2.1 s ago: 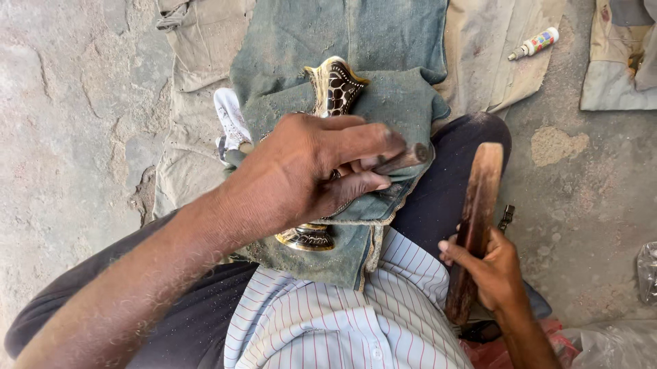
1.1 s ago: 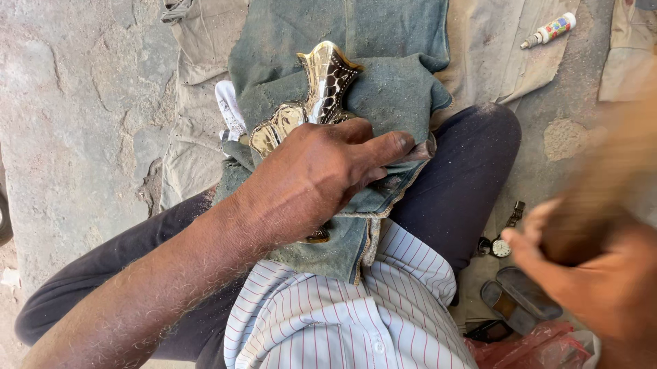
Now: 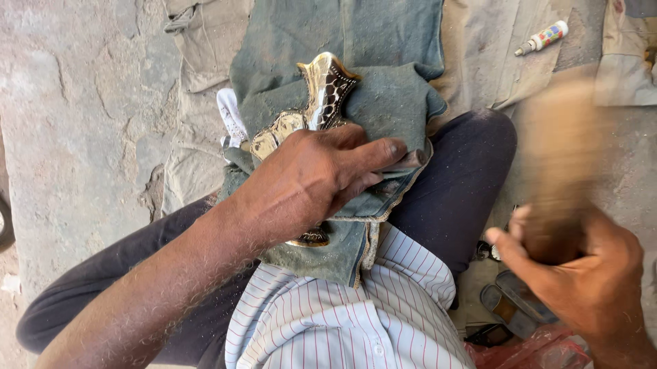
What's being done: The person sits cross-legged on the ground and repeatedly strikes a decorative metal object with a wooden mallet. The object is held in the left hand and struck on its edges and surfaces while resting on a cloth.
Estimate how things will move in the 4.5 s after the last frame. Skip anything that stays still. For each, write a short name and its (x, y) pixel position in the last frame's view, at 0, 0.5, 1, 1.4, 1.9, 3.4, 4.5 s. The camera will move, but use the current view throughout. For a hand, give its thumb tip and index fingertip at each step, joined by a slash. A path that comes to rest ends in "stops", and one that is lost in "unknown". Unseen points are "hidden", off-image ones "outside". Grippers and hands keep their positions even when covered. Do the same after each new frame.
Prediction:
wooden mallet stick: (560, 172) (496, 191) (510, 187) (495, 187) (581, 175) (592, 192) (506, 195)
right hand: (499, 239)/(522, 227) (489, 250)/(513, 232) (489, 242)/(515, 223) (487, 241)/(514, 219) (495, 244)/(510, 219) (515, 224)/(534, 215) (475, 240)/(490, 223)

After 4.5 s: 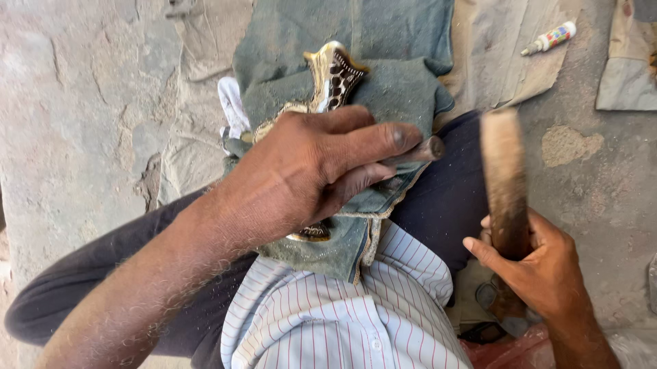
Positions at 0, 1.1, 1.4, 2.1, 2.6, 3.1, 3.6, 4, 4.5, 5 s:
wooden mallet stick: (506, 200) (549, 192) (596, 186) (537, 170) (575, 171) (610, 226) (604, 204) (608, 180) (596, 205) (501, 226)
small metal chisel: (409, 156) (393, 160) (403, 162) (406, 163) (410, 163) (416, 165) (409, 170) (405, 162) (302, 154) (377, 256)
engraved black and gold metal vase: (316, 109) (316, 109) (316, 109) (316, 109) (316, 109) (316, 109) (316, 109) (316, 109) (316, 109) (336, 152)
left hand: (383, 176)/(406, 144) (385, 180)/(399, 149) (375, 178)/(403, 144) (386, 175)/(410, 147) (380, 176)/(413, 144) (381, 177)/(410, 151) (377, 175)/(405, 156) (384, 181)/(406, 153) (324, 189)/(319, 157) (370, 260)/(379, 240)
right hand: (474, 243)/(489, 226) (502, 233)/(521, 201) (510, 231)/(525, 213) (514, 216)/(530, 182) (525, 226)/(539, 203) (533, 215)/(550, 202) (523, 224)/(536, 214) (534, 222)/(550, 213) (505, 246)/(525, 223) (464, 258)/(479, 232)

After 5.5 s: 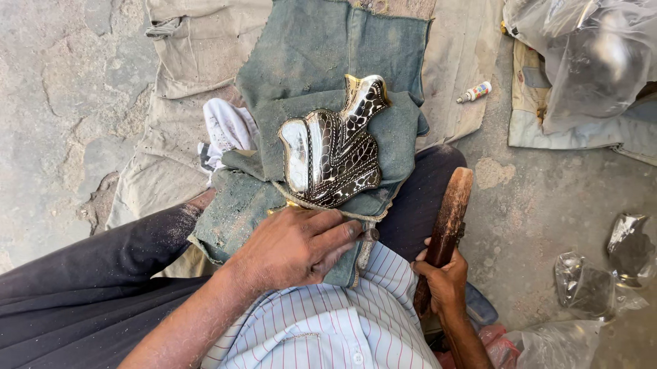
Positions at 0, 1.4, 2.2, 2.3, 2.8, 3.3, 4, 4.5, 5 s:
wooden mallet stick: (443, 236) (479, 232) (547, 154) (536, 85) (443, 57) (456, 77) (411, 103) (410, 93) (514, 82)
small metal chisel: (363, 236) (324, 88) (346, 111) (343, 111) (348, 109) (350, 113) stops
engraved black and gold metal vase: (332, 154) (344, 158) stops
left hand: (345, 246)/(354, 230) (323, 133)/(322, 89) (350, 134)/(347, 94) (347, 137)/(344, 96) (349, 137)/(346, 97) (349, 141)/(344, 104) (350, 138)/(349, 103) (351, 138)/(349, 101) (351, 140)/(345, 107)
right hand: (415, 264)/(426, 241) (444, 255)/(455, 241) (492, 179)/(504, 166) (504, 149)/(509, 142) (478, 112)/(480, 68) (480, 139)/(467, 106) (469, 133)/(438, 90) (479, 148)/(465, 113) (486, 133)/(485, 103)

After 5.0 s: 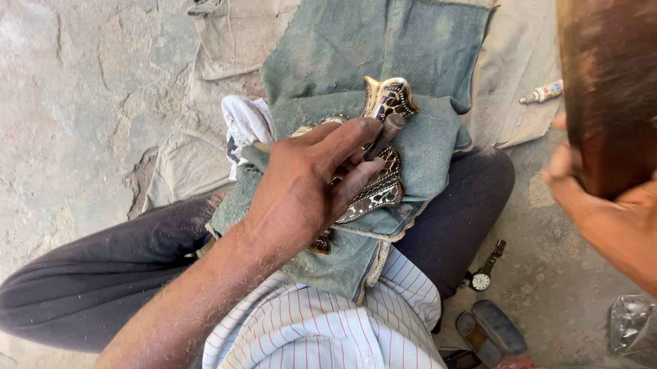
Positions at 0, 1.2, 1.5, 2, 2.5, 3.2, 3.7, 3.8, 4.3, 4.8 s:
wooden mallet stick: (612, 103) (452, 125) (456, 100) (503, 87) (447, 132) (594, 225) (519, 165) (599, 143) (543, 147) (500, 154)
small metal chisel: (382, 139) (380, 154) (385, 153) (388, 157) (390, 160) (399, 168) (386, 149) (387, 150) (391, 154) (384, 151)
left hand: (382, 167)/(379, 128) (379, 173)/(386, 141) (379, 176)/(388, 137) (381, 180)/(392, 141) (382, 179)/(397, 139) (389, 187)/(402, 158) (378, 179)/(385, 137) (375, 179)/(384, 141) (377, 181)/(387, 141) (377, 178)/(381, 137)
right hand: (557, 162)/(563, 125) (519, 190)/(510, 141) (513, 186)/(520, 144) (501, 167)/(514, 138) (513, 197)/(506, 148) (530, 229)/(549, 229) (561, 216)/(566, 184) (567, 218)/(567, 180) (550, 199)/(556, 163) (555, 203)/(562, 157)

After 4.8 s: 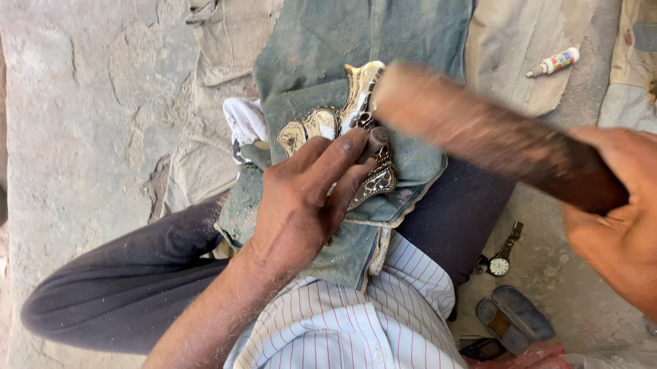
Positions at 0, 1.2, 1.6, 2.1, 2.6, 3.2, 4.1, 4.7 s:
wooden mallet stick: (501, 138) (499, 152) (499, 152) (600, 108) (500, 148) (502, 149) (589, 101) (582, 103)
left hand: (367, 174)/(365, 133) (364, 178)/(365, 142) stops
right hand: (564, 186)/(568, 137) (575, 193)/(570, 153) (580, 197)/(568, 156) (562, 179)/(567, 147) (564, 192)/(565, 147) (571, 199)/(565, 157) (547, 184)/(555, 147) (544, 183)/(557, 153)

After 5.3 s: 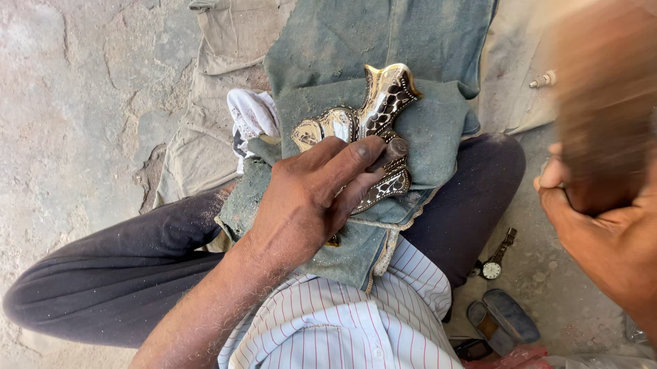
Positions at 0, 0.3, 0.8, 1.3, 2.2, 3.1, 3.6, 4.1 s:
wooden mallet stick: (608, 118) (492, 157) (516, 207) hidden hidden hidden hidden (489, 252)
small metal chisel: (387, 156) (387, 160) (233, 200) (275, 230) (286, 225) (198, 207) (178, 231) (297, 116)
left hand: (375, 181)/(382, 141) (373, 185)/(385, 144) (261, 216)/(231, 188) (271, 238)/(282, 211) (280, 232)/(292, 204) (205, 215)/(201, 204) (199, 248)/(187, 229) (307, 141)/(300, 94)
right hand: (549, 182)/(553, 154) (561, 203)/(549, 164) (473, 241)/(500, 208) (312, 324)/(324, 279) (307, 297)/(305, 269) (343, 301)/(335, 312) (473, 167)/(477, 152) (479, 224)/(487, 207)

